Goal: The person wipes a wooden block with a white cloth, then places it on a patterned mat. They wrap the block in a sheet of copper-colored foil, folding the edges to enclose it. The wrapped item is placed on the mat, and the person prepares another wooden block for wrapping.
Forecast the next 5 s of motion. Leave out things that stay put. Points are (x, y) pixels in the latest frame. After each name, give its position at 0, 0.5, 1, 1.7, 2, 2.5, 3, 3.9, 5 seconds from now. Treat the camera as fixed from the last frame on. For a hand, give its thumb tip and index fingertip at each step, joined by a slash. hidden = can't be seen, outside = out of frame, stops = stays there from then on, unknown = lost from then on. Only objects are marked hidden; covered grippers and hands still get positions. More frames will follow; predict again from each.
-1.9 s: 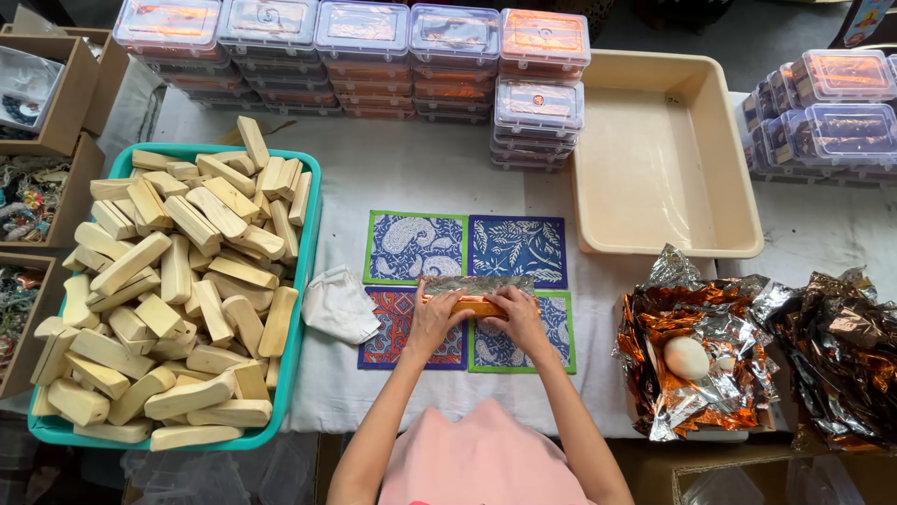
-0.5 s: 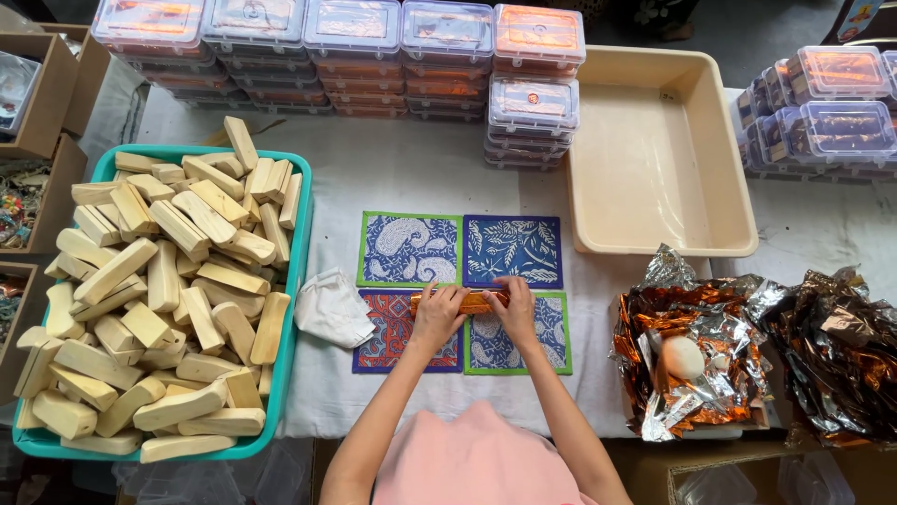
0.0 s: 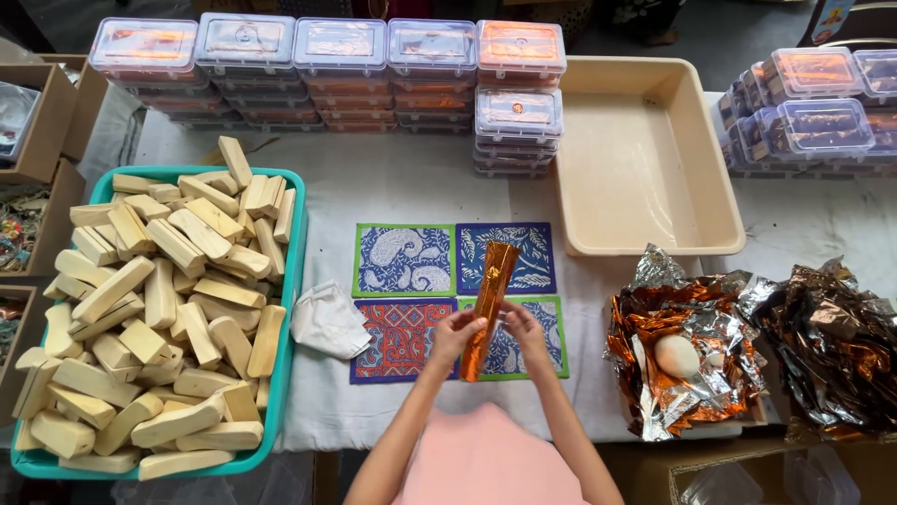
copper foil-wrapped block: (488, 310) (485, 314) (456, 330) (473, 347) (484, 343) (478, 342) (484, 347) (477, 357) (454, 318)
left hand: (482, 321)/(481, 312) (472, 328)/(458, 303) (436, 302)/(435, 290) (432, 326)/(462, 310) (400, 288)/(389, 256) (456, 338)/(466, 323) (483, 366)/(477, 365) (478, 369)/(473, 373) (453, 335)/(449, 321)
right hand: (509, 313)/(501, 301) (489, 322)/(486, 309) (463, 340)/(466, 319) (473, 341)/(469, 333) (488, 339)/(483, 337) (501, 329)/(488, 335) (493, 315)/(484, 308) (506, 311)/(498, 306) (471, 296)/(481, 277)

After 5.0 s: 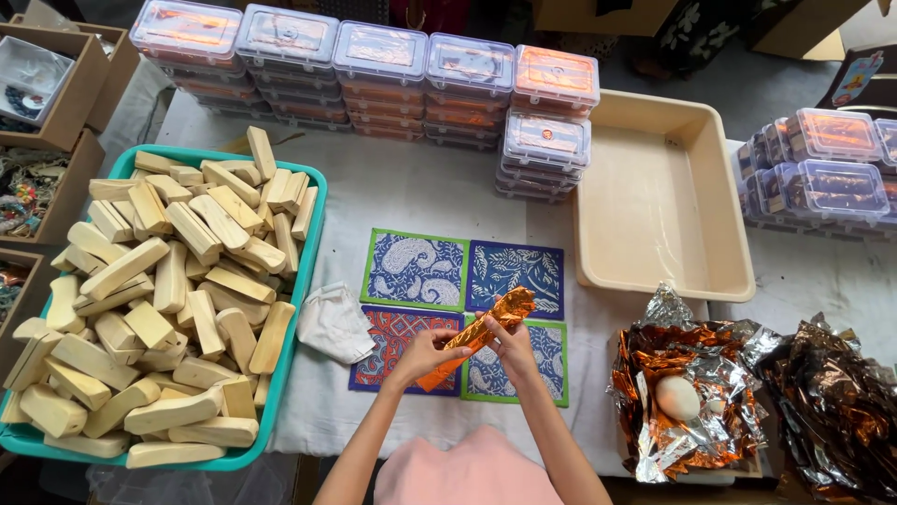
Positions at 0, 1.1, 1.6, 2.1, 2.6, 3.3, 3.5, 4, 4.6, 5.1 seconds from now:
copper foil-wrapped block: (474, 338) (403, 244) (417, 254) (405, 246) (406, 249) (395, 264) (408, 255) (412, 250) (471, 310) (450, 331)
left hand: (469, 354)/(464, 339) (394, 267)/(378, 253) (406, 282)/(388, 260) (398, 272)/(375, 262) (400, 280)/(371, 264) (371, 325)/(347, 312) (393, 283)/(381, 262) (403, 278)/(387, 257) (447, 320)/(465, 304) (435, 353)/(428, 327)
right hand: (491, 317)/(500, 298) (478, 328)/(488, 306) (479, 328)/(488, 309) (480, 330)/(486, 310) (480, 329)/(487, 312) (481, 334)/(486, 320) (482, 336)/(487, 322) (483, 333)/(486, 322) (492, 321)/(496, 296) (472, 339)/(472, 315)

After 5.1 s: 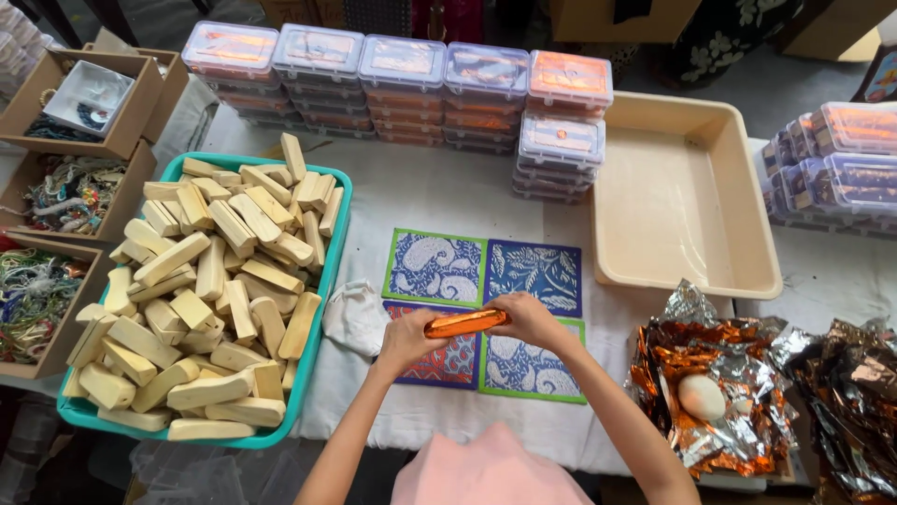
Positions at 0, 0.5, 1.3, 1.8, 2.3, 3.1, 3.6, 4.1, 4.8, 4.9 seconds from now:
copper foil-wrapped block: (465, 324) (423, 276) (398, 241) (412, 242) stops
white cloth: (355, 318) (355, 318) (355, 318) (355, 318) (392, 323) (537, 365) (516, 353) (492, 338) (526, 341) (532, 346)
left hand: (451, 344)/(443, 319) (394, 284)/(397, 283) (350, 261)/(353, 265) (379, 328)/(365, 311) (419, 339)/(418, 331) (533, 369)/(529, 361) (483, 354)/(483, 356) (476, 345)/(476, 347) (454, 351)/(447, 344) (451, 357)/(447, 351)
right hand: (487, 331)/(486, 307) (449, 268)/(450, 262) (410, 212)/(417, 203) (462, 272)/(469, 263) (484, 344)/(477, 339) (580, 364)/(551, 351) (537, 346)/(526, 348) (492, 349)/(488, 344) (561, 349)/(570, 331) (577, 354)/(590, 341)

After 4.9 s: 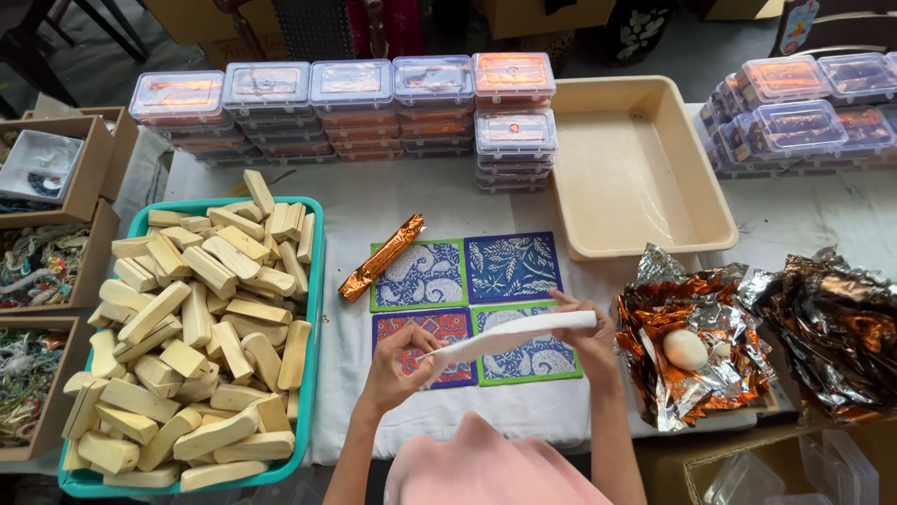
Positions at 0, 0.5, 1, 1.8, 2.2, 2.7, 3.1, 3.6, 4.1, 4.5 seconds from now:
white cloth: (509, 334) (488, 306) (491, 330) (503, 315) (484, 289) (471, 303) (468, 305) (467, 325) (460, 325) (458, 319)
left hand: (432, 360)/(427, 355) (428, 330)/(424, 328) (553, 377)/(548, 371) (497, 346)/(481, 328) (440, 326)/(447, 312) (442, 339)/(434, 339) (442, 355)/(438, 348) (429, 313)/(421, 303) (415, 324)/(395, 317) (431, 377)/(415, 365)
right hand: (552, 333)/(562, 318) (529, 303)/(532, 293) (508, 312)/(497, 299) (529, 311)/(502, 305) (540, 280)/(538, 284) (523, 305)/(528, 296) (522, 309)/(521, 301) (513, 311)/(521, 312) (505, 296)/(509, 292) (505, 341)/(525, 303)

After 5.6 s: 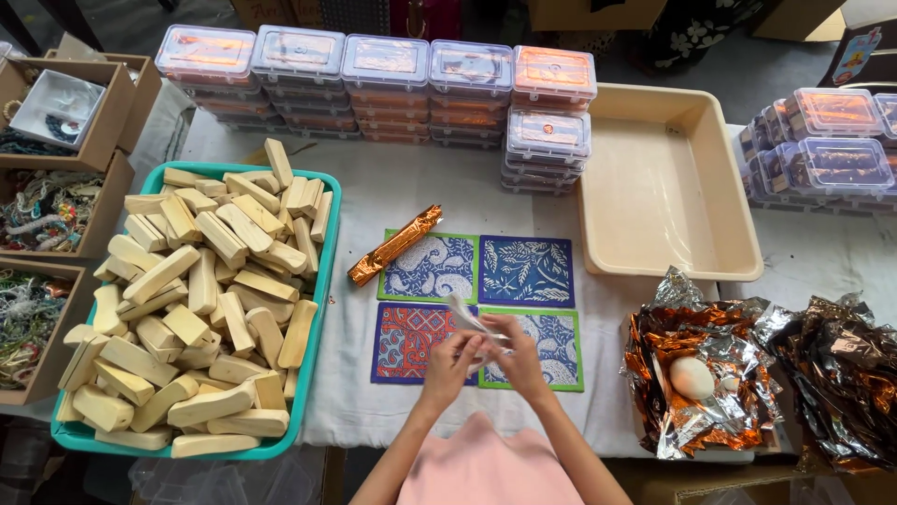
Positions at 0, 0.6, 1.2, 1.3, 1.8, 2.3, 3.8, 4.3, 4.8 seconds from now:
white cloth: (475, 325) (499, 291) (503, 335) (504, 337) (496, 333) (496, 332) (533, 333) (521, 343) (533, 350)
left hand: (477, 340)/(484, 337) (466, 335)/(461, 328) (479, 354)/(481, 346) (482, 345)/(480, 332) (480, 341)/(464, 310) (422, 346)/(416, 332) (344, 330)/(339, 321) (302, 243)/(296, 233) (327, 204)/(315, 176)
right hand: (494, 334)/(492, 318) (517, 320)/(517, 292) (524, 356)/(522, 339) (526, 347)/(527, 331) (519, 321)/(530, 302) (469, 352)/(476, 316) (562, 319)/(541, 304) (549, 328)/(538, 305) (565, 336)/(558, 313)

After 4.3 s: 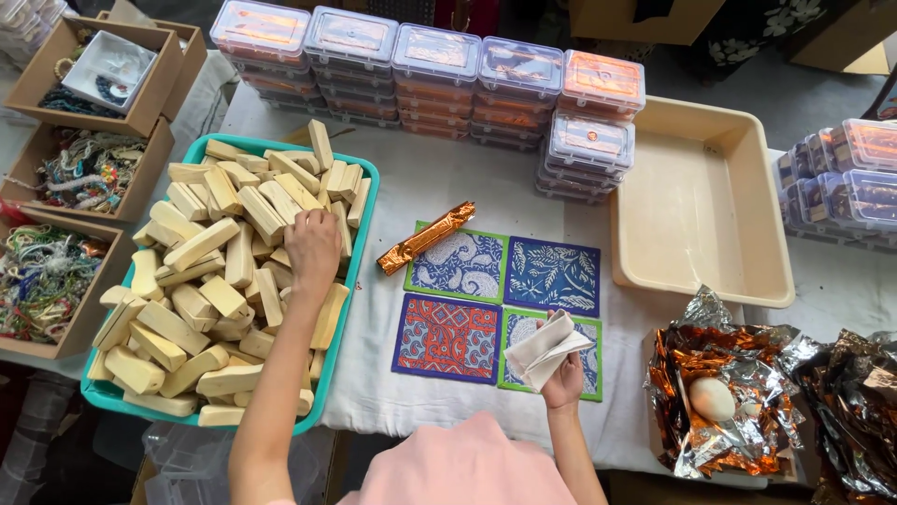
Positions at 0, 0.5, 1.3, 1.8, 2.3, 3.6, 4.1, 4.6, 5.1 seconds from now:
white cloth: (545, 349) (557, 357) (557, 354) (534, 356) (537, 335) (567, 367) (539, 384) (540, 366) (510, 354)
pale wooden block: (321, 144) (321, 144) (430, 211) (533, 348) (515, 317) stops
pale wooden block: (335, 178) (335, 178) (335, 178) (335, 178) (342, 183) (572, 377) (558, 347) (539, 363) hidden
left hand: (337, 230)/(332, 219) (361, 194)/(352, 164) (424, 231)/(417, 206) (520, 377)/(517, 357) (363, 204)/(355, 190) (571, 409)/(566, 398) (538, 380)/(519, 342) (526, 360)/(526, 351) (521, 389)/(504, 335)
right hand: (575, 336)/(566, 312) (590, 346)/(585, 323) (591, 347)/(581, 321) (553, 337)/(527, 327) (517, 338)/(519, 310) (586, 340)/(563, 340) (549, 354)/(533, 349) (553, 338)/(537, 337) (522, 335)/(504, 330)

